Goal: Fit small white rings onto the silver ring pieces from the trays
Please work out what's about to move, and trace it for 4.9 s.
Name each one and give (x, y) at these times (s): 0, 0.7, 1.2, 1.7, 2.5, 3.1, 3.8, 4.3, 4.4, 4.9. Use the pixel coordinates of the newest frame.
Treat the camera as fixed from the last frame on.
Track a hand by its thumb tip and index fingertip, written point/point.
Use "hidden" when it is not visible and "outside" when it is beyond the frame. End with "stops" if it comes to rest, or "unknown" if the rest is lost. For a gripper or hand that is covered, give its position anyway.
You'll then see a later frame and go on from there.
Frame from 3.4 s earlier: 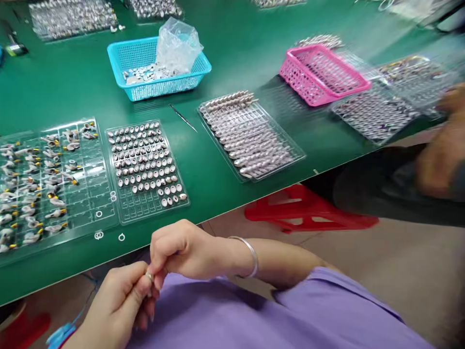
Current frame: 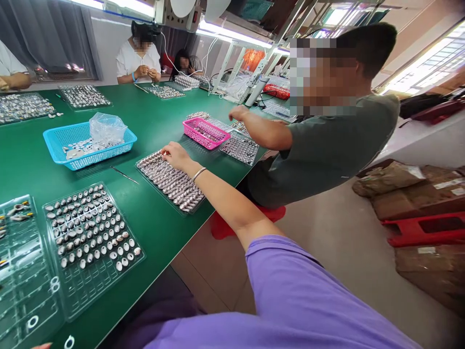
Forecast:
white earbud with stem and orange ribbon: (22, 216) (22, 216) (22, 216) (22, 216) (22, 216) (107, 323) (116, 347) (114, 340) (114, 336) (114, 344)
right hand: (164, 157)/(163, 156) (159, 157)/(159, 152) (161, 158)/(161, 153) (148, 161)/(144, 163) (11, 251)/(2, 252) outside outside outside outside outside

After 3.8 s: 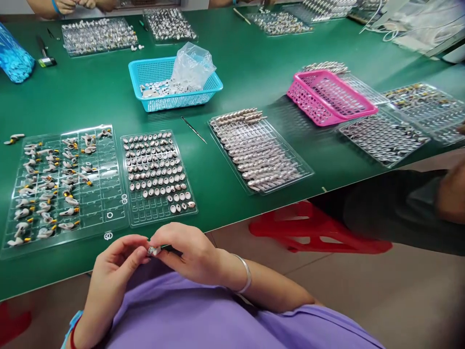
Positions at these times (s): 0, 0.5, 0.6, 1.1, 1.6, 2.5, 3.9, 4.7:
white earbud with stem and orange ribbon: (154, 251) (153, 246) (153, 245) (152, 249) (152, 248) (151, 254) (176, 223) (169, 248)
oval white and silver earbud cap: (170, 199) (170, 199) (170, 199) (170, 199) (170, 199) (170, 199) (166, 189) (159, 232)
left hand: (147, 249)/(145, 242) (145, 251)/(138, 240) (143, 251)/(136, 239) (142, 257)/(136, 243) (145, 249)/(149, 249) (143, 254)/(145, 264) (158, 197)/(164, 190) (149, 238)/(159, 234)
right hand: (156, 253)/(149, 252) (157, 251)/(151, 252) (156, 250)/(148, 248) (153, 248)/(154, 256) (155, 245)/(157, 250) (156, 252)/(155, 255) (179, 225)/(180, 226) (172, 252)/(170, 255)

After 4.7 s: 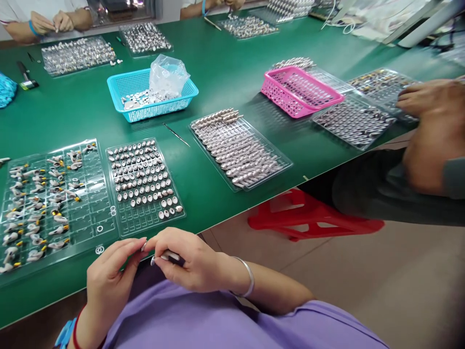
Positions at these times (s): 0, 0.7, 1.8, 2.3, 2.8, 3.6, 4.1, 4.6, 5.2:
white earbud with stem and orange ribbon: (164, 257) (156, 252) (154, 249) (156, 249) (150, 256) (149, 261) (148, 268) (149, 275) (147, 270)
oval white and silver earbud cap: (143, 243) (143, 256) (142, 257) (144, 260) (141, 246) (143, 249) (144, 252) (146, 265) hidden
left hand: (139, 250)/(148, 244) (147, 261)/(143, 251) (139, 266)/(130, 256) (142, 264)/(142, 260) (139, 251)/(140, 240) (142, 257)/(139, 258) (150, 259)/(139, 267) (153, 265)/(141, 271) (155, 267)/(152, 262)
right hand: (159, 262)/(158, 265) (147, 255)/(153, 259) (142, 264)/(148, 256) (140, 269)/(149, 258) (152, 256)/(143, 251) (154, 268)/(145, 251) (154, 277)/(144, 255) (156, 284)/(151, 264) (150, 267)/(147, 268)

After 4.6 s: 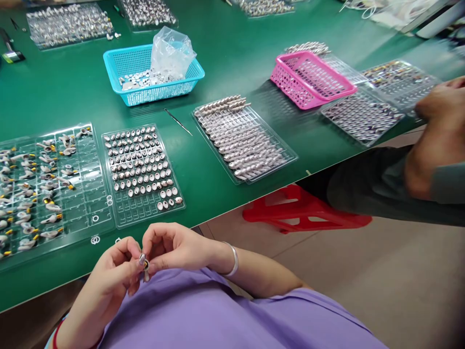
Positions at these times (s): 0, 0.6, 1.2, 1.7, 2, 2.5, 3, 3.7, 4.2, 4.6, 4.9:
white earbud with stem and orange ribbon: (145, 268) (143, 262) (145, 253) (150, 251) (148, 251) (145, 252) (139, 249) (140, 251) (138, 253) (140, 255) (140, 258)
left hand: (150, 257)/(136, 263) (151, 259)/(148, 253) (144, 262)/(145, 251) (140, 264)/(149, 251) (140, 262)/(146, 253) (137, 259)/(143, 252) (138, 255)/(141, 249) (141, 253)/(141, 266) (139, 255)/(140, 283) (141, 258)/(138, 287) (142, 260)/(140, 290)
right hand: (152, 278)/(147, 256) (147, 259)/(143, 260) (150, 258)/(144, 257) (146, 257)/(147, 252) (147, 262)/(143, 252) (145, 264)/(142, 252) (144, 255)/(139, 254) (148, 257)/(140, 254) (148, 260)/(140, 256) (151, 259)/(140, 259) (152, 260)/(141, 263)

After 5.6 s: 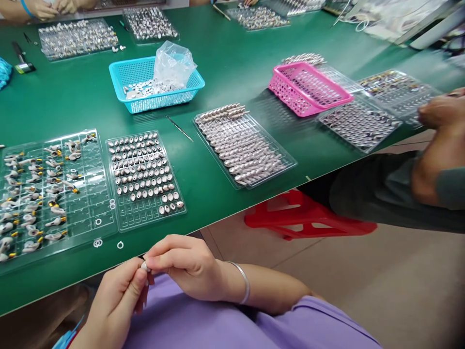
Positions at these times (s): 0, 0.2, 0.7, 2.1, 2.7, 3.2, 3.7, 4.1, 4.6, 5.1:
white earbud with stem and orange ribbon: (145, 266) (145, 267) (149, 278) (160, 208) (223, 101) hidden hidden hidden hidden hidden
white earbud with stem and orange ribbon: (73, 175) (73, 175) (73, 175) (73, 175) (73, 175) (73, 175) (68, 177) (66, 171) (128, 238) (139, 248)
left hand: (148, 268)/(144, 302) (147, 270)/(144, 303) (154, 278)/(146, 313) (150, 244)/(153, 256) unknown
right hand: (158, 264)/(148, 273) (158, 263)/(149, 274) (156, 266)/(157, 284) (163, 208)/(157, 205) (223, 105)/(217, 108) (206, 108)/(205, 104) (119, 210)/(114, 212) (126, 219)/(119, 221) (123, 257)/(122, 232) (132, 266)/(134, 246)

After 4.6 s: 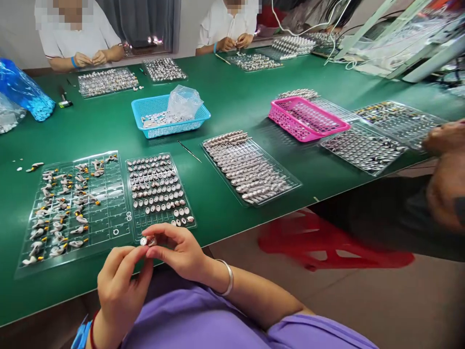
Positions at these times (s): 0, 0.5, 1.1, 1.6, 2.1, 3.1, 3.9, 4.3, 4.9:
white earbud with stem and orange ribbon: (150, 241) (159, 251) (160, 251) (159, 254) (162, 258) (190, 231) (174, 243) (174, 246) (173, 249)
oval white and silver earbud cap: (147, 210) (147, 210) (147, 210) (147, 210) (147, 210) (153, 206) (159, 247) (159, 250) (160, 259)
left hand: (145, 257)/(149, 254) (144, 259)/(151, 255) (148, 260)/(151, 256) (150, 257)/(153, 258) (151, 263)/(150, 276) (149, 204)/(150, 206) (160, 254)/(159, 245) (158, 254)/(159, 247) (154, 265)/(149, 254)
right hand: (145, 258)/(143, 237) (152, 268)/(153, 250) (161, 253)/(160, 262) (161, 252)/(163, 260) (160, 262)/(163, 265) (179, 235)/(184, 237) (162, 249)/(167, 251) (164, 251)/(168, 253) (161, 261)/(164, 259)

